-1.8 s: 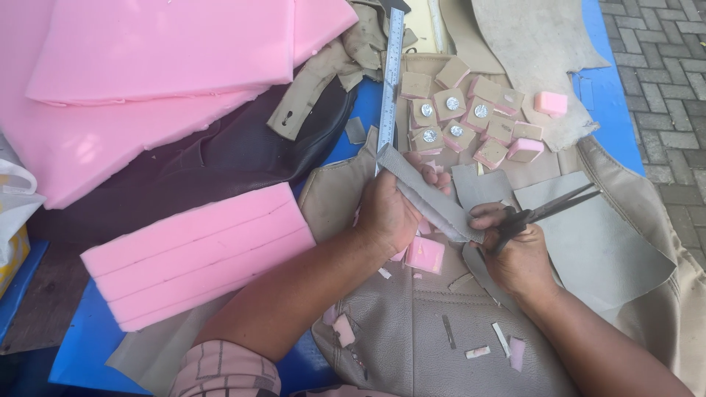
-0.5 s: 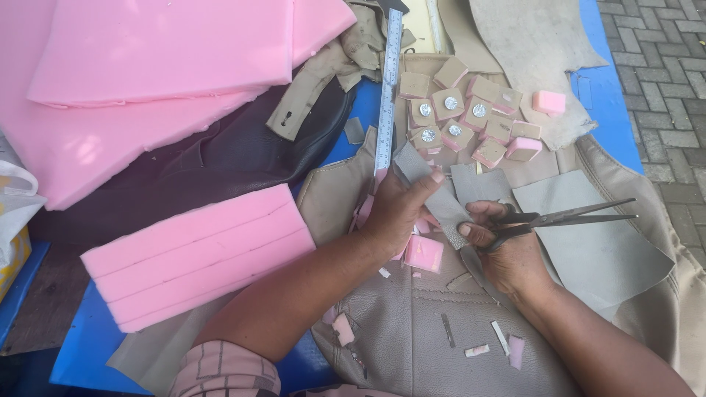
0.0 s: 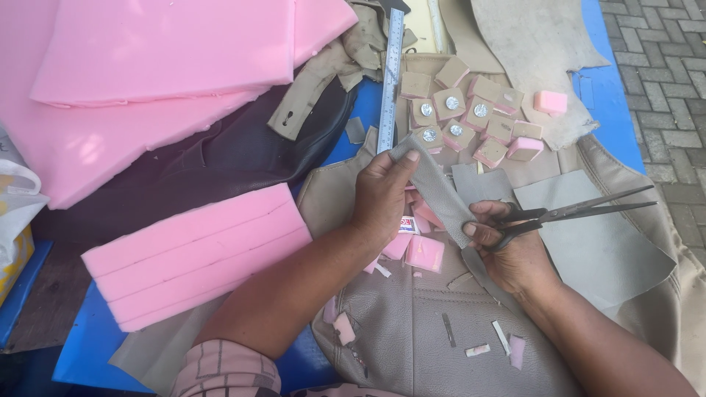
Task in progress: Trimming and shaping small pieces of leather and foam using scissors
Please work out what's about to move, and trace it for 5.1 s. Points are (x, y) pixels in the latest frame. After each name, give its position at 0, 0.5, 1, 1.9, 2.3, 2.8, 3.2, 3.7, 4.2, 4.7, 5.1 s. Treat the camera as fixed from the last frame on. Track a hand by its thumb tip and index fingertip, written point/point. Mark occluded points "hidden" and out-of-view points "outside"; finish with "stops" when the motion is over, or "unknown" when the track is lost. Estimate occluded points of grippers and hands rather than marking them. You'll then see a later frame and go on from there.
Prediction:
black-handled scissors: (545, 216) (545, 215) (561, 217) (445, 265) (462, 213) (460, 216) (467, 212) (471, 214) (476, 220) (480, 218) (479, 212)
grey leather strip: (438, 190) (464, 218) (479, 210) (461, 202) (373, 123) (360, 118) (394, 131) (395, 135) (408, 153) (424, 160) (431, 161)
left hand: (418, 151)/(415, 164) (457, 191)/(459, 198) (477, 245)/(461, 249) (478, 246)/(488, 230) (399, 136)/(397, 135) (392, 133)/(393, 124) (426, 163)/(422, 168) (443, 179)/(437, 157) (458, 201)/(461, 199) (471, 221)/(464, 229) (419, 159)/(462, 158)
right hand: (464, 228)/(472, 213) (455, 225)/(459, 224) (476, 205)/(482, 210) (446, 267)/(444, 258) (473, 259)/(457, 260) (497, 276)/(471, 277) (508, 264)/(474, 274) (521, 266)/(479, 279) (527, 276)/(489, 292) (522, 269)/(500, 281) (527, 265)/(490, 281)

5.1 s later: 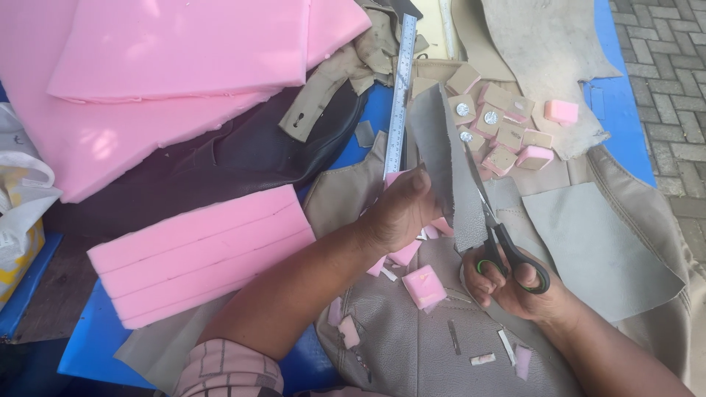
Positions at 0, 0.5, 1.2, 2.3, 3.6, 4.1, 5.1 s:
black-handled scissors: (490, 218) (486, 227) (488, 224) (476, 210) (518, 201) (524, 209) (513, 219)
grey leather strip: (446, 165) (442, 168) (450, 184) (446, 194) (456, 211) (468, 213) (474, 215)
white-backed leather strip: hidden hidden hidden hidden hidden (504, 200) (487, 218)
left hand: (435, 163)/(476, 163) (448, 168)/(444, 160) (457, 185)/(444, 207) (457, 171)/(454, 166) (467, 204)/(465, 195) (446, 173)/(447, 175) (457, 202)/(467, 221)
right hand: (538, 273)/(499, 288) (512, 270)/(489, 283) (533, 267)/(494, 287) (510, 258)/(486, 274) (544, 256)/(504, 262) (487, 230)/(507, 213) (483, 255)/(481, 251)

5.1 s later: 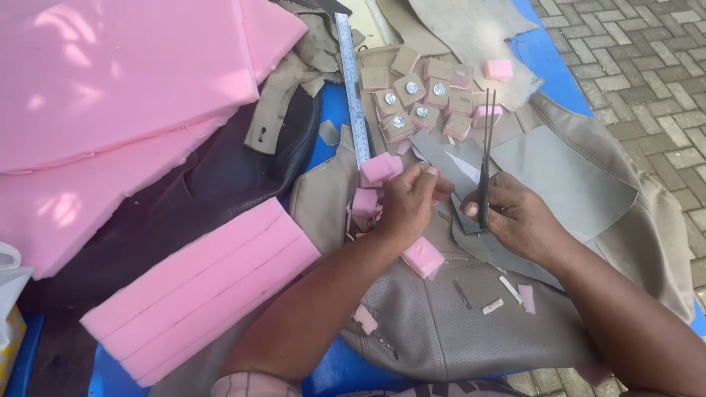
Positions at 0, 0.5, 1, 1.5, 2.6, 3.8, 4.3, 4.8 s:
grey leather strip: (450, 179) (445, 170) (445, 170) (445, 170) (450, 174) (461, 212) (461, 204) (448, 218)
small pink foam block: (377, 168) (377, 168) (377, 168) (377, 168) (387, 164) (455, 224) (463, 224) (468, 208)
left hand: (432, 171)/(445, 186) (474, 208)/(474, 182) (456, 207)/(454, 193) (449, 240)/(450, 224) (379, 181)/(387, 152) (448, 235)/(446, 191) (438, 239)/(454, 195) (429, 235)/(436, 232)
right hand: (468, 212)/(465, 210) (473, 217)/(474, 219) (512, 208)/(517, 200) (508, 202)/(515, 199) (465, 187)/(469, 176) (478, 218)/(472, 202) (473, 234)/(471, 183) (484, 210)/(480, 196)

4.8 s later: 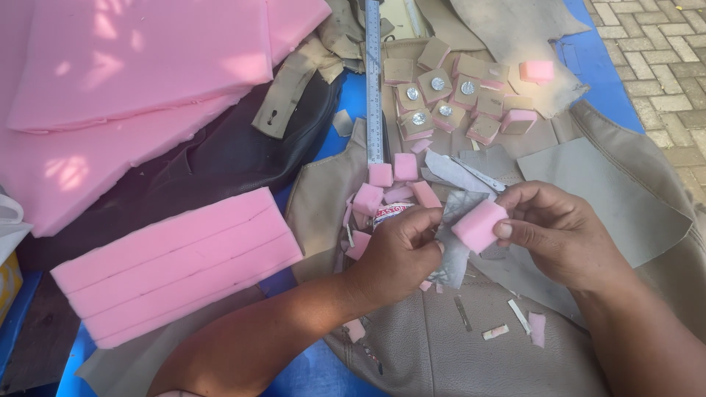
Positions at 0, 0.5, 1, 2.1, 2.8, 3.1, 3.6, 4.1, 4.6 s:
grey leather strip: (455, 234) (455, 252) (457, 260) (453, 251) (446, 253) (456, 271) (454, 275) (447, 269) (451, 277)
small pink foam block: (480, 225) (472, 238) (472, 240) (468, 250) (464, 248) (469, 243) (469, 241) (465, 232) (451, 235)
left hand: (433, 249)/(441, 247) (437, 259)/(468, 241) (442, 266)/(480, 225) (472, 272)/(476, 229) (468, 270)/(470, 240) (461, 257)/(462, 244) (463, 254)/(458, 244) (454, 241)/(458, 229) (452, 243)/(451, 231)
right hand: (498, 230)/(495, 213) (490, 233)/(482, 215) (488, 232)/(482, 219) (484, 247)/(487, 235) (483, 244)/(491, 238) (480, 265)/(489, 218) (482, 246)/(476, 227) (473, 242)/(483, 211) (448, 254)/(447, 197)

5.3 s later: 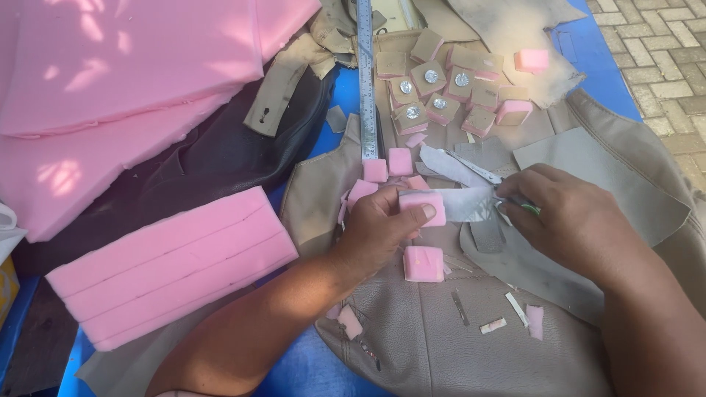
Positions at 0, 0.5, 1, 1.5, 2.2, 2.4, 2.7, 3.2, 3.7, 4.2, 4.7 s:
black-handled scissors: (496, 181) (483, 174) (514, 148) (438, 199) (457, 189) (437, 200) (430, 197) (432, 201) (429, 197) (442, 200) (454, 185)
grey leather strip: (460, 204) (429, 174) (401, 152) (404, 152) (406, 157) (402, 150) (400, 150) (401, 157) (387, 157) (404, 160) (401, 160)
small pink foam block: (422, 208) (399, 186) (380, 170) (385, 171) (383, 174) (383, 174) (383, 171) (385, 176) (387, 178) (389, 177) (398, 182)
left hand: (428, 209)/(429, 199) (402, 183)/(407, 177) (383, 168)/(383, 157) (392, 174)/(388, 159) (385, 173)/(385, 160) (382, 174)/(385, 156) (384, 174)/(386, 158) (385, 176)/(387, 157) (389, 178)/(392, 163) (388, 178)/(390, 160) (409, 190)/(387, 148)
right hand: (507, 209)/(508, 197) (517, 205)/(528, 207) (511, 195)/(513, 190) (468, 255)/(472, 230) (457, 245)/(462, 233) (449, 258)/(466, 235) (447, 262)/(469, 232) (450, 251)/(476, 242) (453, 259)/(469, 234) (451, 257)/(470, 238) (478, 230)/(501, 218)

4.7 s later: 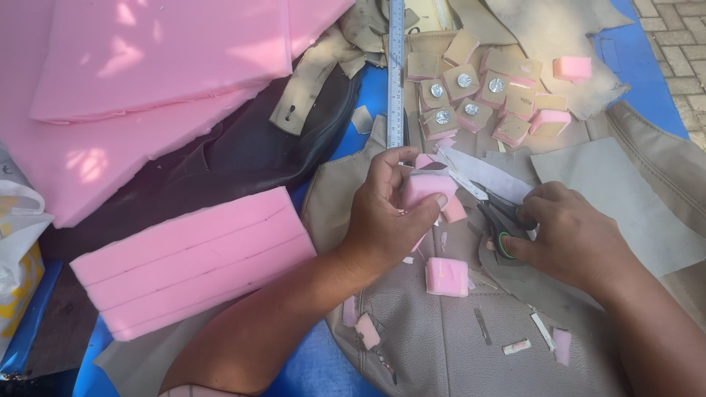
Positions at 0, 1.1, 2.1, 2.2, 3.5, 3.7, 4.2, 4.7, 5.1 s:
grey leather strip: (432, 168) (472, 210) (472, 216) (475, 222) (477, 235) (478, 229) (480, 224) (474, 225) (476, 233)
small pink foam block: (428, 191) (482, 225) (476, 235) (477, 241) (474, 236) (474, 230) (476, 225) (471, 225) (474, 233)
left hand: (439, 199)/(418, 155) (460, 234)/(468, 207) (467, 246)/(462, 220) (467, 251)/(464, 227) (481, 252)/(484, 234) (483, 251)/(474, 211) (476, 253)/(483, 215) (460, 246)/(457, 206) (456, 246)/(457, 196)
right hand: (504, 244)/(529, 232) (482, 248)/(507, 228) (492, 261)/(506, 210) (488, 263)/(478, 222) (513, 237)/(501, 210) (488, 253)/(486, 209) (485, 251)/(491, 203) (470, 250)/(485, 208) (483, 237)/(492, 221)

